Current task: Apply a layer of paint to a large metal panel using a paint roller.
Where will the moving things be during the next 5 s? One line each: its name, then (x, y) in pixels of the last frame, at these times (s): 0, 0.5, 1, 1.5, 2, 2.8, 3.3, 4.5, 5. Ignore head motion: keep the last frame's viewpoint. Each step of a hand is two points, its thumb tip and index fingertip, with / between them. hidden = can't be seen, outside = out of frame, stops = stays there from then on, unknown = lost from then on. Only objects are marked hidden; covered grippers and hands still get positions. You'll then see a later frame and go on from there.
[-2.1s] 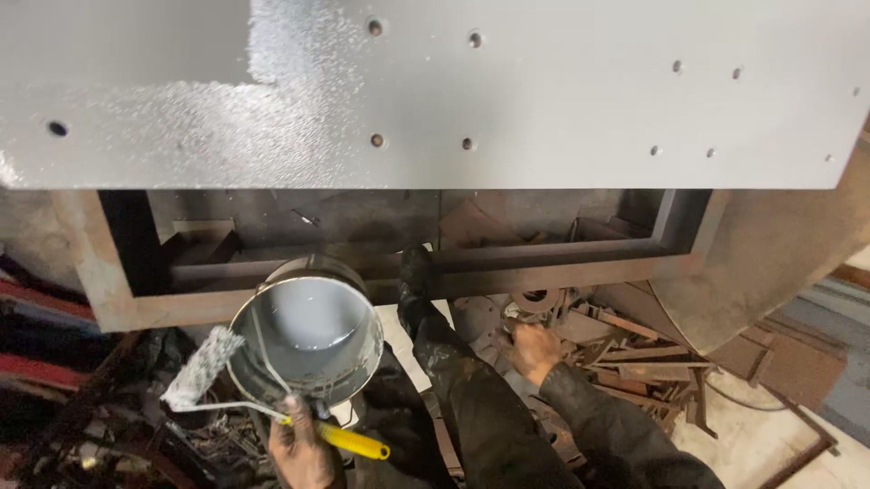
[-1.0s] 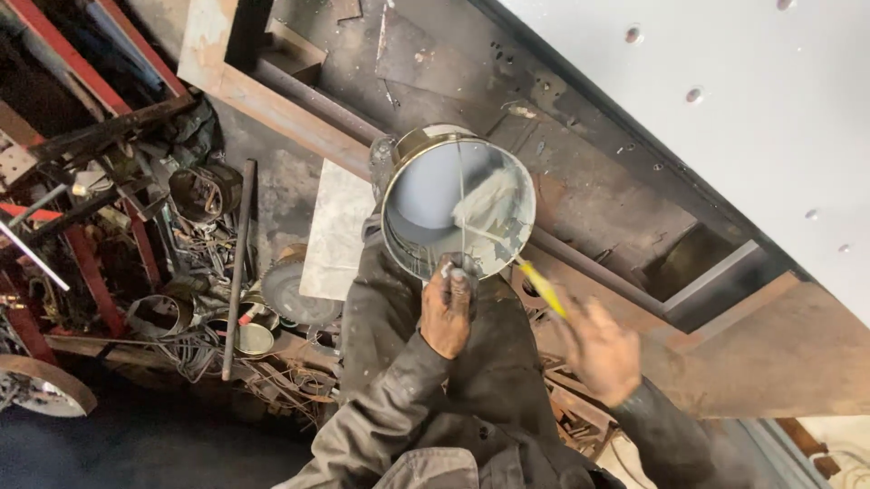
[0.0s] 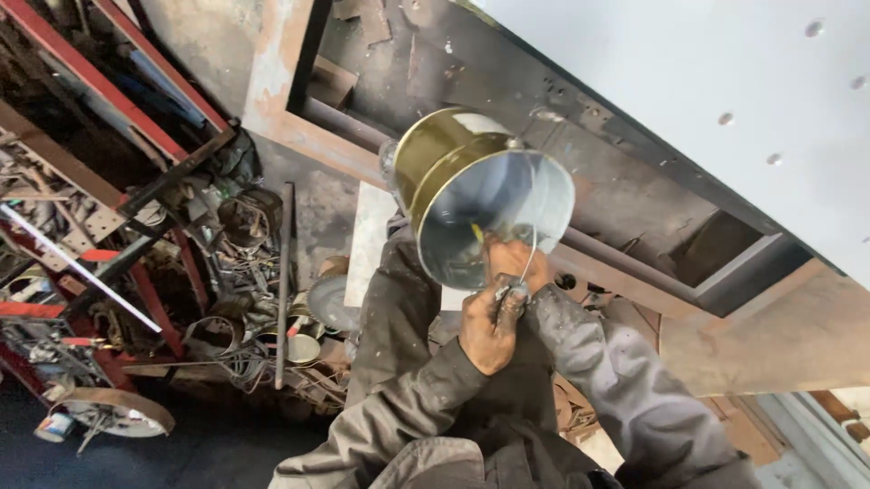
metal paint bucket: (481, 201) (371, 188) (384, 164) (353, 177) (255, 56) outside outside outside outside
yellow-handled paint roller: (478, 234) (366, 214) (428, 233) (432, 243) (360, 178) (531, 124) outside hidden (578, 2)
left hand: (518, 294)/(520, 289) (375, 288)/(385, 295) (354, 253)/(365, 264) (305, 245)/(339, 251) (207, 127)/(244, 155) outside outside outside outside
right hand: (493, 254)/(495, 237) (408, 248)/(407, 234) (488, 302)/(495, 276) (473, 306)/(489, 270) (398, 255)/(409, 227) (483, 209)/(509, 191) outside outside (525, 82)/(564, 43)

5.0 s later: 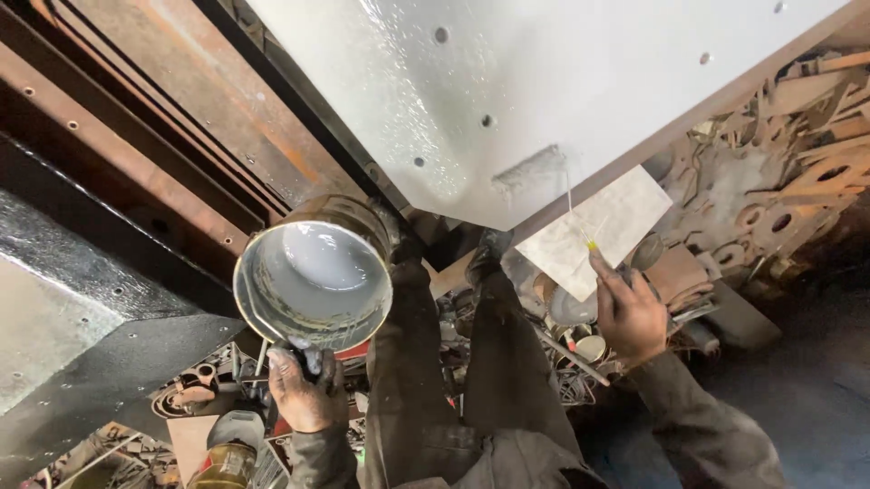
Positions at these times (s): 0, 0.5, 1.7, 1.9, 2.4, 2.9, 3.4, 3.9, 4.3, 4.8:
metal paint bucket: (315, 277) (302, 272) (297, 268) (294, 272) (282, 266) (290, 282) (340, 316) (407, 347) (414, 365) (408, 389)
yellow-handled paint roller: (571, 211) hidden (617, 77) outside (641, 124) (654, 167) (666, 209) (604, 148) (539, 210) (600, 306)
left hand: (270, 350)/(297, 350) (263, 353)/(286, 350) (239, 350)/(269, 340) (244, 348)/(273, 341) (232, 349)/(263, 342) (241, 375)/(255, 369) (301, 411)/(302, 398) (374, 436)/(393, 416) (389, 448)/(405, 421) (404, 457)/(420, 431)
right hand: (597, 272)/(592, 243) outside (642, 155)/(643, 119) outside (665, 186)/(665, 158) unknown

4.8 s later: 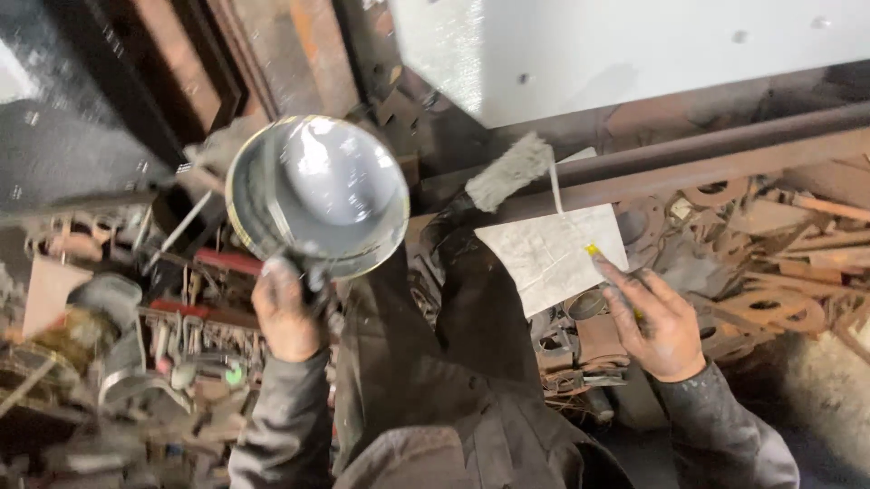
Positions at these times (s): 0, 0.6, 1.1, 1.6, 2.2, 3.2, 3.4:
metal paint bucket: (318, 198) (307, 148) (234, 88) (187, 124) (179, 97) outside outside
yellow-handled paint roller: (557, 206) (388, 146) (342, 132) (300, 156) (300, 143) (149, 31) outside
left hand: (279, 263)/(310, 256) (330, 235)/(350, 227) (287, 180)/(300, 178) (211, 212)/(239, 217) (183, 192)/(204, 215) outside/(44, 41) outside
right hand: (609, 291)/(603, 260) (400, 184)/(383, 166) (349, 165)/(342, 123) (326, 196)/(305, 173) (329, 190)/(343, 201) (236, 76)/(218, 63) (236, 65)/(227, 16)

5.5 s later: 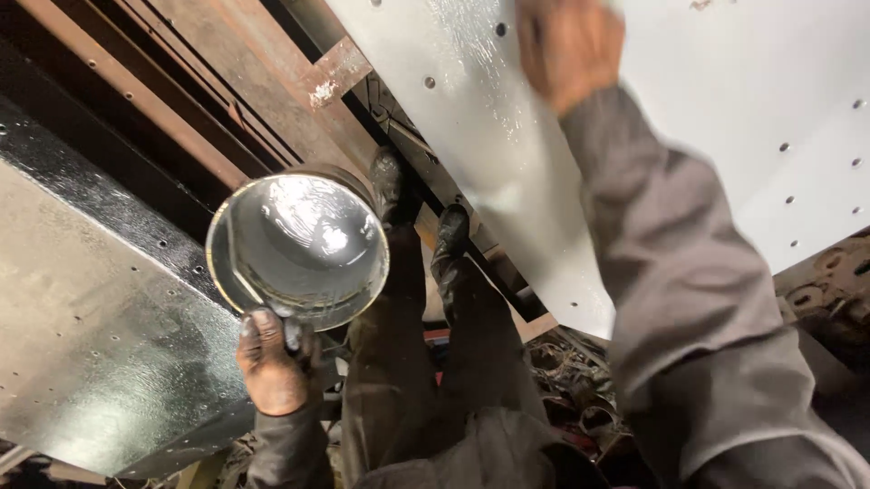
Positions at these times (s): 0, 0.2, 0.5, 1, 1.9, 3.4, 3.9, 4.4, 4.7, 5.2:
metal paint bucket: (299, 247) (278, 230) (314, 233) (338, 241) (224, 145) (338, 215) (317, 231) (258, 195) (207, 126) (77, 3)
yellow-handled paint roller: hidden hidden (623, 251) (609, 171) (621, 63) (587, 226) (555, 136) (553, 103) outside outside
left hand: (262, 315)/(281, 326) (238, 306)/(250, 322) (272, 308)/(288, 327) (285, 304)/(298, 324) (136, 217)/(171, 212) (275, 296)/(287, 282) (261, 314)/(270, 298) (204, 270)/(213, 269) (127, 195)/(138, 180) (10, 87)/(21, 106)

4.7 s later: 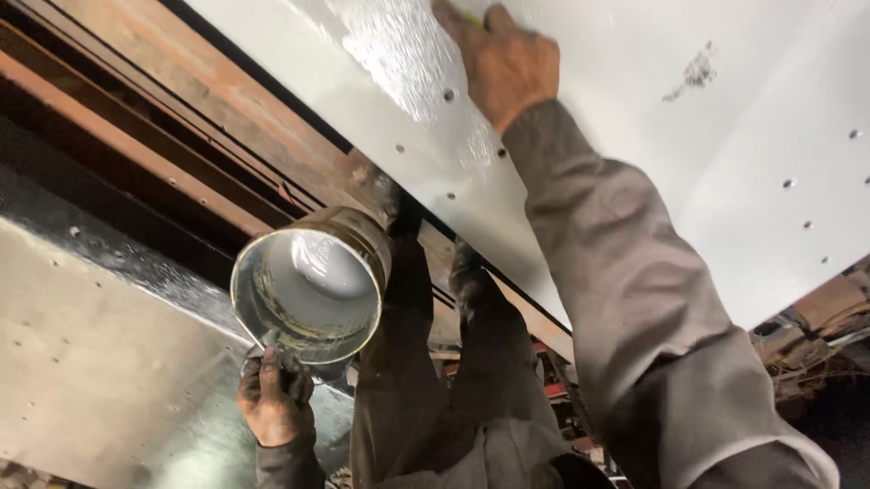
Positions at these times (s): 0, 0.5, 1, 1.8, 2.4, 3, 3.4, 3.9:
metal paint bucket: (311, 287) (225, 226) (188, 219) (284, 262) (299, 292) (257, 321) (309, 293) (382, 300)
yellow-handled paint roller: (466, 19) outside (554, 154) (347, 238) (399, 280) (341, 327) (393, 326) (454, 342)
left hand: (271, 351)/(275, 337) (198, 296)/(206, 307) (176, 301)/(194, 305) (304, 325)/(324, 326) (313, 359)/(332, 353) (282, 386)/(303, 381) (285, 377)/(304, 380) (318, 377)/(335, 379)
right hand: (484, 48)/(451, 9) (517, 79)/(495, 29) (579, 251)/(576, 216) (382, 270)/(378, 259) (420, 305)/(431, 304) (402, 353)/(393, 332) (475, 364)/(451, 336) (538, 389)/(513, 362)

